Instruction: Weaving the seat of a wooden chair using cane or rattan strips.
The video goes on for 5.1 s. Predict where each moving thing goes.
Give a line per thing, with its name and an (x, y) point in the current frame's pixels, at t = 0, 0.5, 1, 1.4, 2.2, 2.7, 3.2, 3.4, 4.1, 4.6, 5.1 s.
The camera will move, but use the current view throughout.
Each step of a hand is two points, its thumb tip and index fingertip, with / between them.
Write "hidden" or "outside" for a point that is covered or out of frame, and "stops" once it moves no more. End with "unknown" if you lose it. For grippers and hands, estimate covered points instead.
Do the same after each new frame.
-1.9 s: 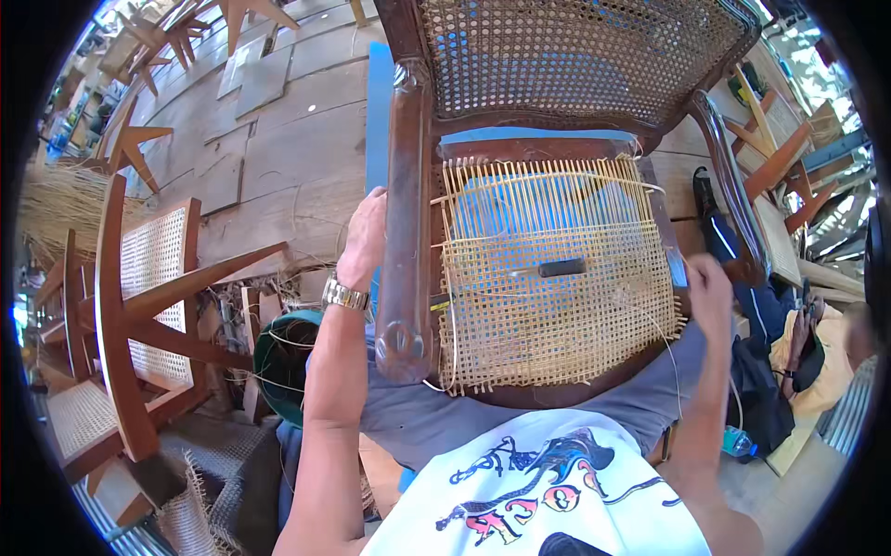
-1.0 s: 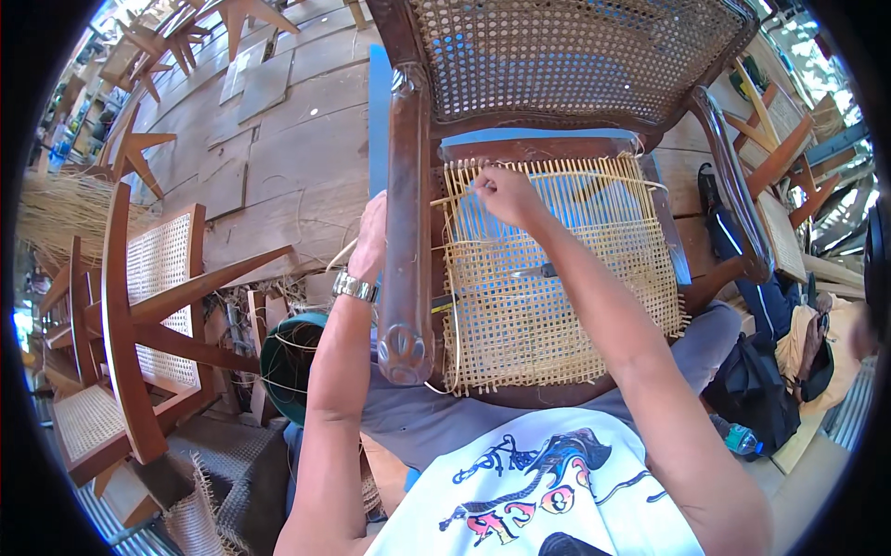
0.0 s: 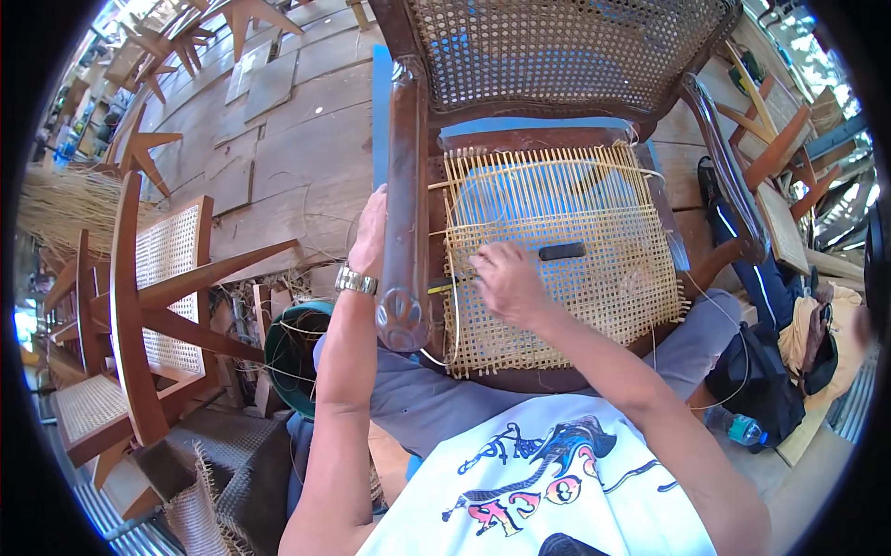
thin flexible cane strand: (466, 274) (479, 244) (656, 247) (675, 283) (664, 265) (677, 282) (742, 341) (690, 348) (532, 387) (434, 418) (417, 408)
left hand: (408, 201)/(406, 196) (397, 203)/(401, 190) (388, 205)/(387, 192) (388, 360)/(396, 352) (496, 243)/(492, 232) (589, 273)/(579, 269) (611, 378)/(606, 374) (506, 383)/(502, 379) (450, 430)/(442, 430) (550, 398)/(536, 370) (521, 353)/(511, 355)
right hand: (479, 282)/(477, 262) (518, 259)/(519, 256) (772, 271)/(773, 281) (782, 322)/(777, 331) (758, 291)/(758, 295) (744, 301)/(745, 301) (725, 319)/(724, 318) (763, 325)/(765, 326) (605, 352)/(600, 346) (548, 372)/(546, 367) (629, 239)/(628, 236)

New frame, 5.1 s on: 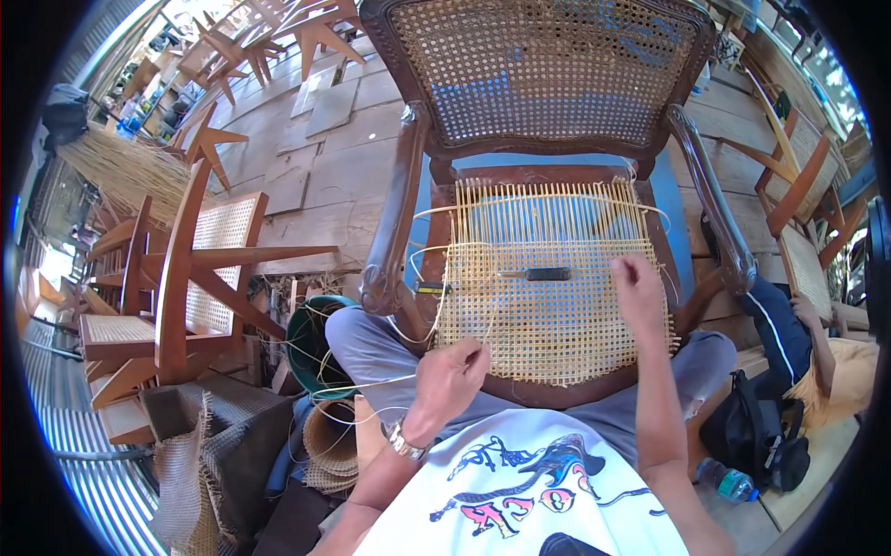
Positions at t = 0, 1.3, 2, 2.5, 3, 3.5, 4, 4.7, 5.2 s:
thin flexible cane strand: (390, 381) (502, 267) (499, 267) (499, 270) (497, 262) (480, 254) (474, 254) (478, 255) (498, 293)
long thick rattan weaving rod: (543, 196) (547, 206) (540, 211) (534, 217) (505, 217) (514, 216) (520, 217) (522, 215) (528, 215)
left hand: (488, 352)/(481, 354) (436, 215)/(429, 217) (406, 222)/(405, 224) (424, 221)/(417, 224) (419, 217)/(412, 221) (407, 218)/(401, 219) (437, 219)/(427, 223) (436, 213)/(434, 214) (438, 217)/(437, 217)
right hand: (607, 265)/(610, 263) (577, 272)/(576, 272) (556, 270)/(557, 272) (559, 257)/(561, 256) (528, 232)/(528, 231) (494, 233)/(498, 236) (482, 225)/(486, 227) (472, 221)/(476, 226) (472, 221)/(475, 226)

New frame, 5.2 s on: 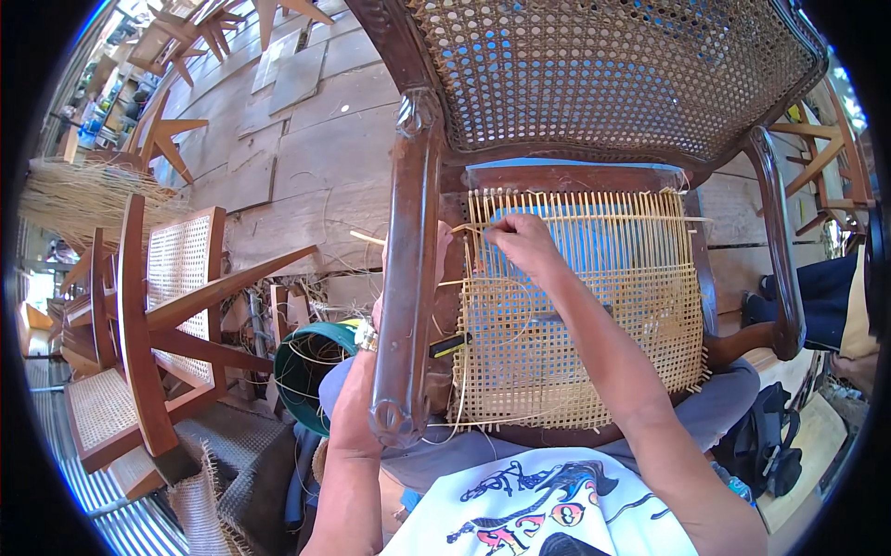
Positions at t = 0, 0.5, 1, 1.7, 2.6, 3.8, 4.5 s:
thin flexible cane strand: (522, 327) (526, 322) (526, 326) (527, 325) (526, 323) (518, 311) (426, 282)
long thick rattan weaving rod: (551, 220) (551, 220) (549, 219) (549, 220) (555, 219) (568, 215) (592, 208)
left hand: (445, 237)/(443, 236) (450, 234)/(442, 236) (454, 232)/(439, 235) (462, 235)/(449, 236) (457, 233)/(441, 237) (442, 208)/(442, 214) (460, 225)/(441, 232)
right hand: (487, 236)/(490, 239) (478, 225)/(482, 227) (476, 226)/(481, 225) (472, 229)/(477, 224) (482, 226)/(490, 227) (482, 232)/(483, 227) (819, 455)/(817, 428)

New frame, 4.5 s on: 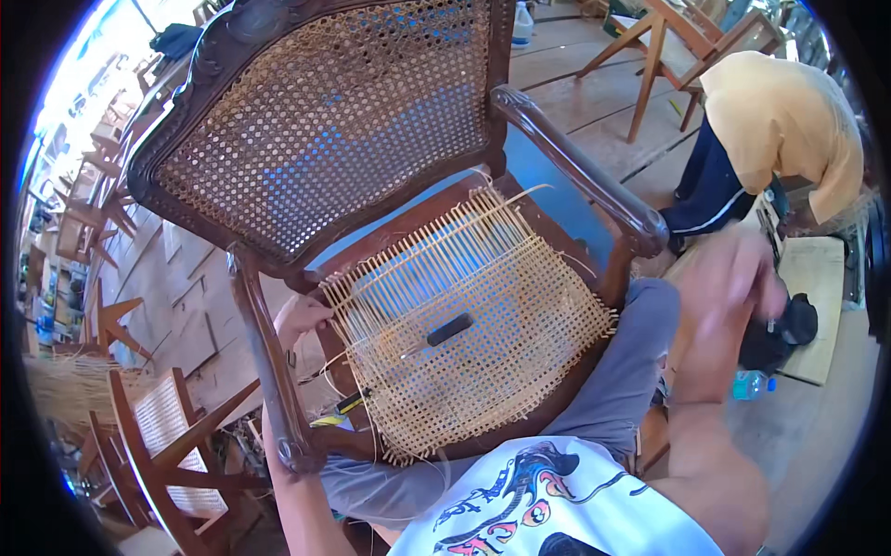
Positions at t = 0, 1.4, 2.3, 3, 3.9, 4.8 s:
thin flexible cane strand: (334, 364) (315, 389) (339, 317) (367, 304) (236, 392) (369, 310)
long thick rattan weaving rod: (434, 242) (416, 253) (418, 258) (454, 246) (443, 256) (417, 265)
left hand: (336, 310)/(327, 322) (320, 517)/(322, 519) (331, 337)/(320, 341) (349, 357)/(342, 361) (254, 431)/(248, 435) (526, 230)/(526, 222)
right hand: (755, 312)/(711, 294) (524, 183)/(532, 179) (541, 220)/(552, 218) (551, 220)/(557, 211) (540, 218)/(550, 216) (541, 215)/(545, 212)

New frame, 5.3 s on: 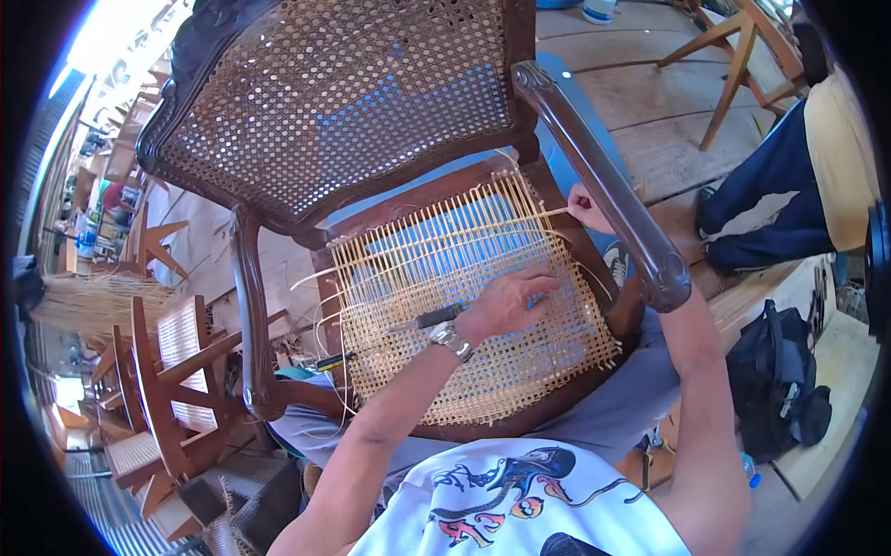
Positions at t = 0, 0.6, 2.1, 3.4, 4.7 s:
thin flexible cane strand: (390, 270) (382, 270) (365, 285) (411, 262) (433, 254)
long thick rattan weaving rod: (432, 239) (408, 249) (429, 247) stops
left hand: (552, 298)/(560, 272) (366, 308)/(351, 292) (262, 330)/(262, 339) (290, 263)/(276, 277) (320, 272)/(302, 271)
right hand: (570, 208)/(573, 207) (580, 223)/(592, 216) (609, 225)/(611, 223) (616, 228)/(617, 217) (585, 218)/(601, 212)

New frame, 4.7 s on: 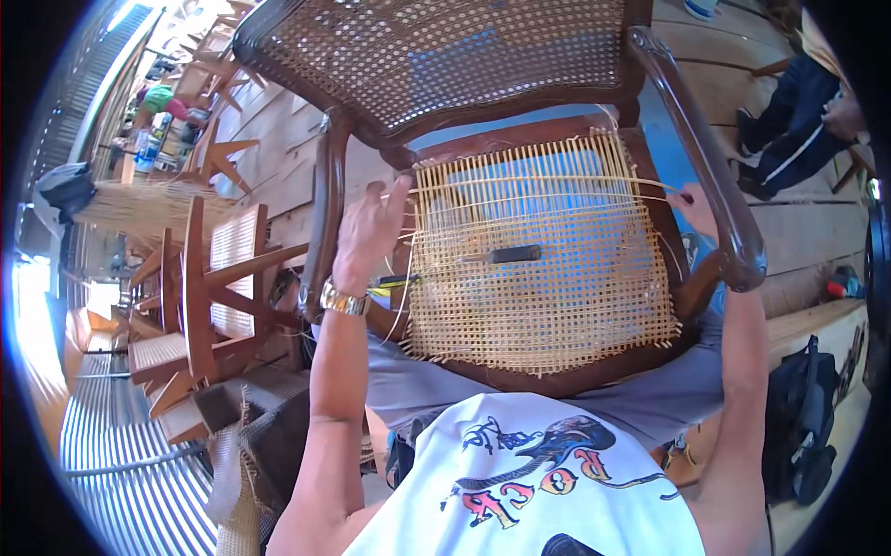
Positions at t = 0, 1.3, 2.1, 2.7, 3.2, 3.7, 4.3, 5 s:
thin flexible cane strand: (515, 199) (498, 203) (508, 204) (509, 203) (502, 203) (512, 201) (518, 198) (538, 198)
long thick rattan weaving rod: (536, 178) (511, 175) (513, 174) (514, 175) (508, 176) (516, 176) (515, 176) (537, 176)
left hand: (408, 185)/(385, 185) (430, 235)/(410, 220) (421, 230)/(419, 228) (412, 239)/(397, 216) (426, 245)/(399, 206) (459, 249)/(442, 214) (453, 253)/(441, 223) (497, 240)/(466, 215)
right hand: (670, 195)/(684, 195) (666, 205)/(677, 202) (700, 204)/(709, 208) (709, 214)/(712, 203) (669, 201)/(677, 194) (662, 199)/(678, 207) (666, 199)/(682, 204) (666, 197)/(674, 199)

